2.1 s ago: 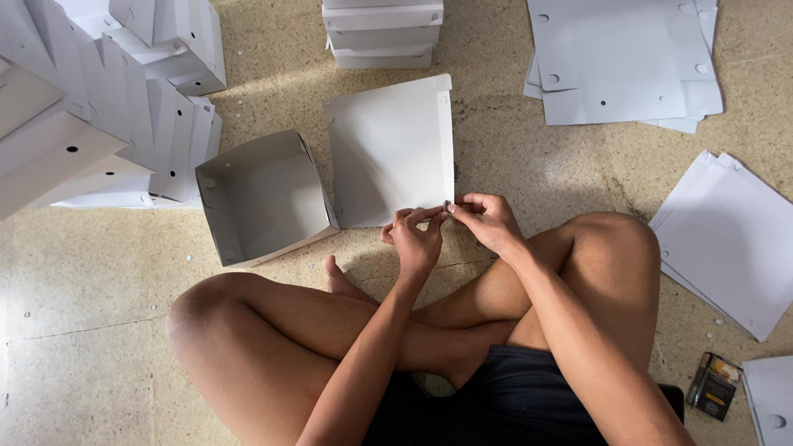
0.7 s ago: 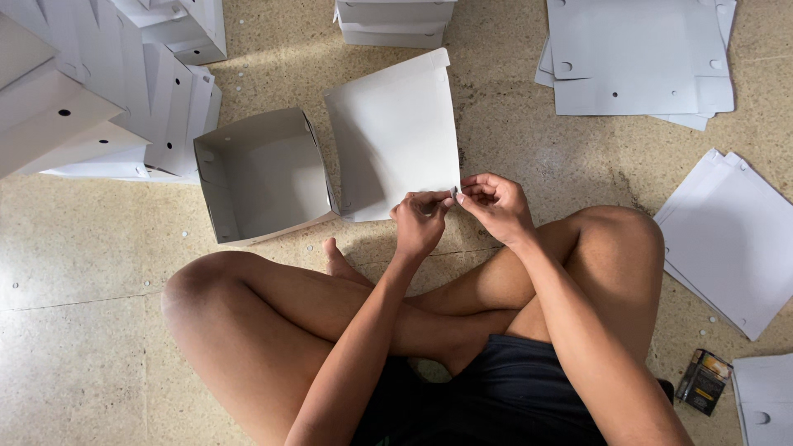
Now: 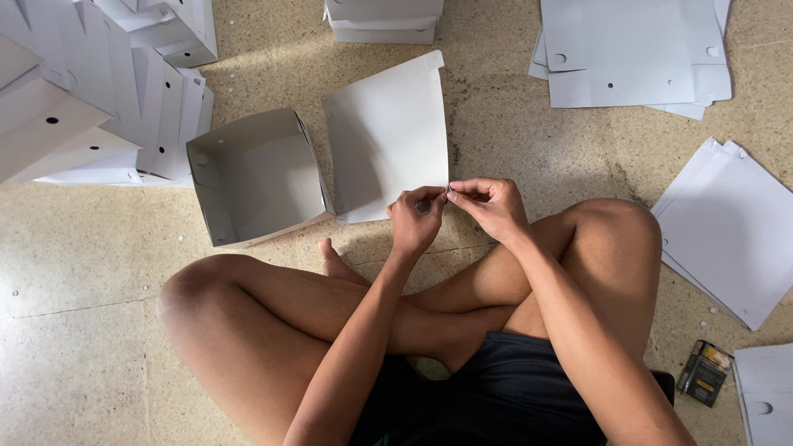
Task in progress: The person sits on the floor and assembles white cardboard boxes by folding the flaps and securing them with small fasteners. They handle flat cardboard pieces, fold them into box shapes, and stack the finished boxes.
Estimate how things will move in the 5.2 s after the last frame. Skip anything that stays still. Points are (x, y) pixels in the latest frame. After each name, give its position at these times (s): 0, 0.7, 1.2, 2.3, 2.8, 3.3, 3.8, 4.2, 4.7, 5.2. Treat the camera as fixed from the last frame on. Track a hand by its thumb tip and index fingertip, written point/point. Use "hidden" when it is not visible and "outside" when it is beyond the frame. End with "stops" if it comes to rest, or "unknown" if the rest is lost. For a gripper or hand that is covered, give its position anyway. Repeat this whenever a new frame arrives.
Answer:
shallow white cardboard lid: (387, 140) (410, 194) (414, 196) (400, 188) (407, 190) (405, 195) stops
left hand: (444, 197)/(447, 192) (452, 229)/(453, 223) (479, 137)/(463, 138) (461, 157)/(460, 151) (464, 155)/(464, 151) (460, 156)/(462, 151) (463, 161)/(462, 156) (463, 158)/(466, 156) (464, 163)/(463, 162) (461, 161)/(462, 155)
right hand: (449, 196)/(450, 185) (468, 178)/(468, 166) (473, 179)/(473, 164) (470, 161)/(468, 157) (469, 156)/(469, 151) (469, 159)/(468, 153) (470, 161)/(469, 155) (468, 165)/(470, 161) (471, 167)/(468, 170) (466, 160)/(465, 155)

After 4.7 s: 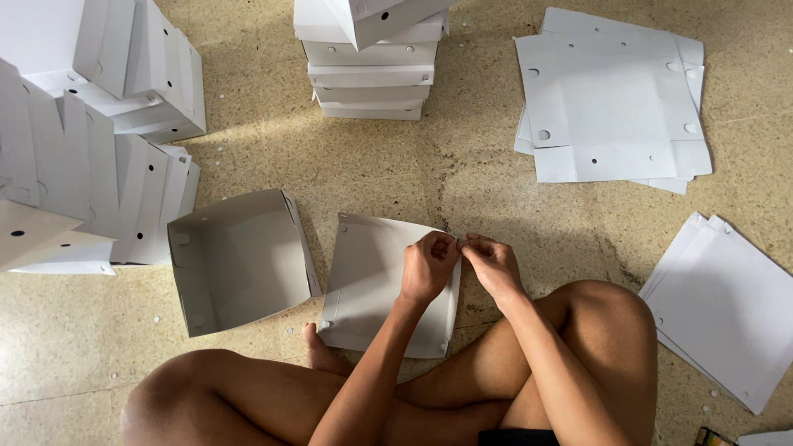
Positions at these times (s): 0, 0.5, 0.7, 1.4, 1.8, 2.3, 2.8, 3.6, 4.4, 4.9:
shallow white cardboard lid: (390, 286) (390, 282) (390, 282) (397, 275) (430, 259) (451, 206) (395, 227) (397, 216) (391, 209) (389, 212)
left hand: (454, 246)/(453, 245) (452, 244)/(452, 237) (447, 244)/(450, 235) (471, 264)/(475, 259) (505, 301)/(505, 294) (404, 287)/(414, 279) (457, 282)/(455, 279) (451, 274)/(449, 260) (442, 265)/(441, 262) (439, 270)/(441, 263)
right hand: (462, 248)/(459, 249) (456, 245)/(455, 239) (453, 250)/(448, 236) (478, 235)/(480, 235) (485, 234)/(493, 223) (513, 226)/(508, 233) (456, 255)/(452, 263) (458, 269)/(454, 255) (452, 263)/(453, 245) (446, 266)/(445, 259)

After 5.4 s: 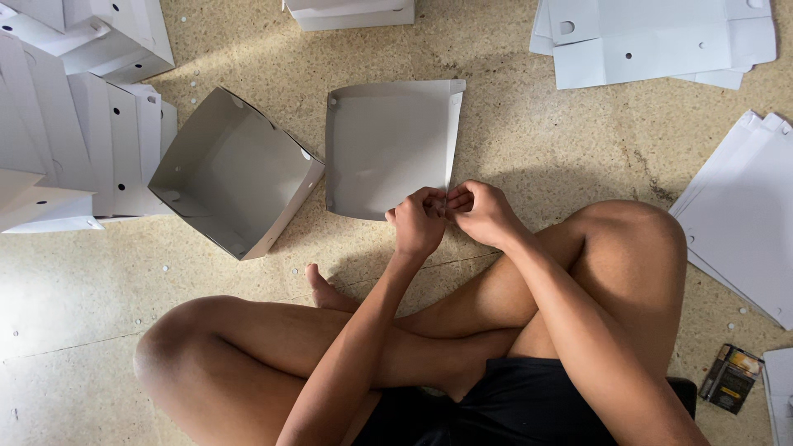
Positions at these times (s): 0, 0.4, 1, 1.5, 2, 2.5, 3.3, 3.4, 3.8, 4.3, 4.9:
shallow white cardboard lid: (392, 150) (414, 178) (417, 197) (398, 202) (403, 203) (402, 211) (397, 222) (396, 223) (398, 222) (392, 216) (391, 216)
left hand: (436, 212)/(444, 200) (446, 242)/(453, 238) (476, 139)/(492, 141) (468, 154)/(487, 148) (468, 149)/(472, 156) (460, 159)/(457, 142) (456, 179)/(451, 176) (457, 178)/(455, 175) (454, 179)/(457, 171) stops
right hand: (446, 216)/(446, 202) (462, 177)/(474, 173) (480, 167)/(488, 158) (476, 169)/(479, 156) (478, 172)/(478, 163) (475, 164)/(471, 161) (460, 178)/(460, 174) (461, 177)/(461, 172) (460, 178)/(462, 174) (455, 173)/(454, 167) (460, 174)/(458, 168)

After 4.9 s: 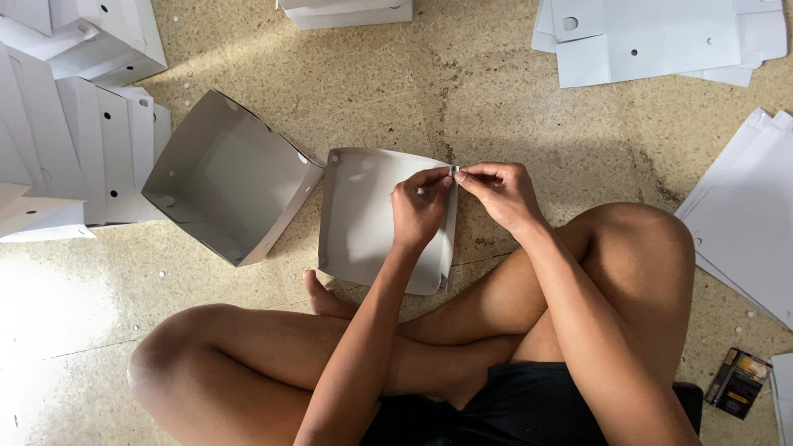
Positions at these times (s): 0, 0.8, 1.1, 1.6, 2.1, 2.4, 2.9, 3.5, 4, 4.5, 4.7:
shallow white cardboard lid: (388, 221) (387, 225) (386, 221) (422, 187) (404, 193) (403, 188) (405, 173) (425, 161) (416, 142) (422, 173) (415, 180)
deep white cardboard box base: (230, 177) (230, 177) (230, 177) (230, 177) (230, 177) (230, 177) (230, 177) (263, 166) (252, 172) stops
left hand: (449, 180)/(450, 170) (451, 185)/(454, 181) (461, 196)/(463, 190) (342, 208)/(326, 182) (366, 222)/(312, 176) (367, 221)/(333, 201) (361, 220)/(342, 193) (334, 210)/(332, 195) (417, 214)/(418, 185) (506, 178)/(503, 176) (497, 171)/(493, 167)
right hand: (458, 177)/(456, 171) (456, 185)/(460, 180) (466, 180)/(464, 176) (502, 176)/(507, 173) (477, 195)/(483, 188) (473, 221)/(484, 218) (464, 211)/(480, 206) (493, 176)/(493, 187) (478, 176)/(468, 170) (509, 156)/(493, 160) (508, 148)/(491, 147)

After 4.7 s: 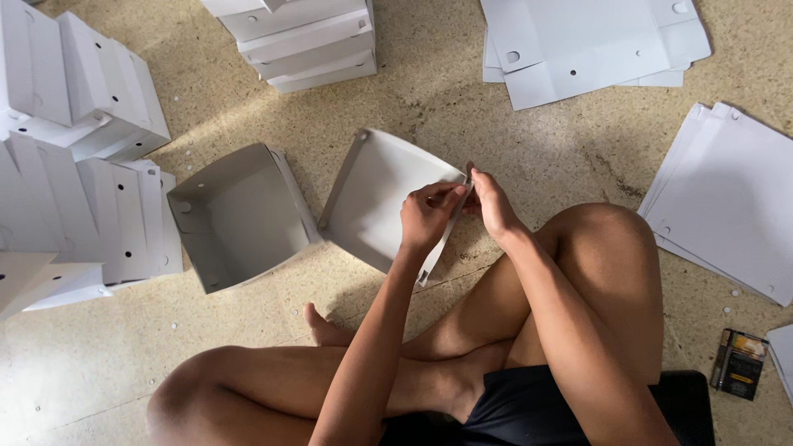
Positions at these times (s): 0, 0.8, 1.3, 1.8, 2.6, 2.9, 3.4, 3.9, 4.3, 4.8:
left hand: (463, 188)/(460, 185) (441, 170)/(437, 169) (441, 179)/(440, 175) (437, 183)/(441, 180) (438, 178)/(436, 173) (443, 180)/(440, 178) (432, 180)/(437, 180) stops
right hand: (470, 167)/(458, 168) (450, 178)/(449, 174) (446, 180)/(447, 176) (446, 186)/(447, 187) (442, 182)/(444, 179) stops

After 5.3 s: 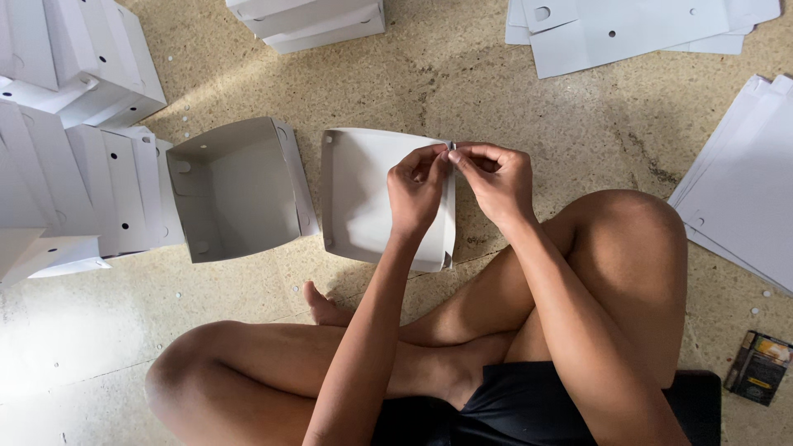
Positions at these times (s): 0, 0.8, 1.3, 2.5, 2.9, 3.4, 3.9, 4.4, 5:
shallow white cardboard lid: (388, 198) (418, 182) (445, 195) (344, 172) (357, 181) (372, 183) (375, 174) (375, 174) (362, 178)
deep white cardboard box base: (240, 190) (240, 190) (293, 194) (389, 205) (382, 211) (388, 198) (390, 181) (387, 177) (374, 176)
left hand: (446, 156)/(446, 150) (241, 222)/(186, 212) (269, 257)/(223, 229) (356, 262)/(291, 212) (349, 257)/(293, 204) (349, 243)/(310, 212) (346, 235)/(318, 208) (353, 246)/(310, 208) (353, 245)/(310, 204)
right hand: (450, 157)/(451, 155) (501, 159)/(499, 168) (519, 157)/(520, 143) (429, 198)/(406, 175) (427, 247)/(410, 212) (434, 254)/(420, 206) (435, 233)/(432, 184) (447, 231)/(442, 187) (431, 235)/(427, 189)

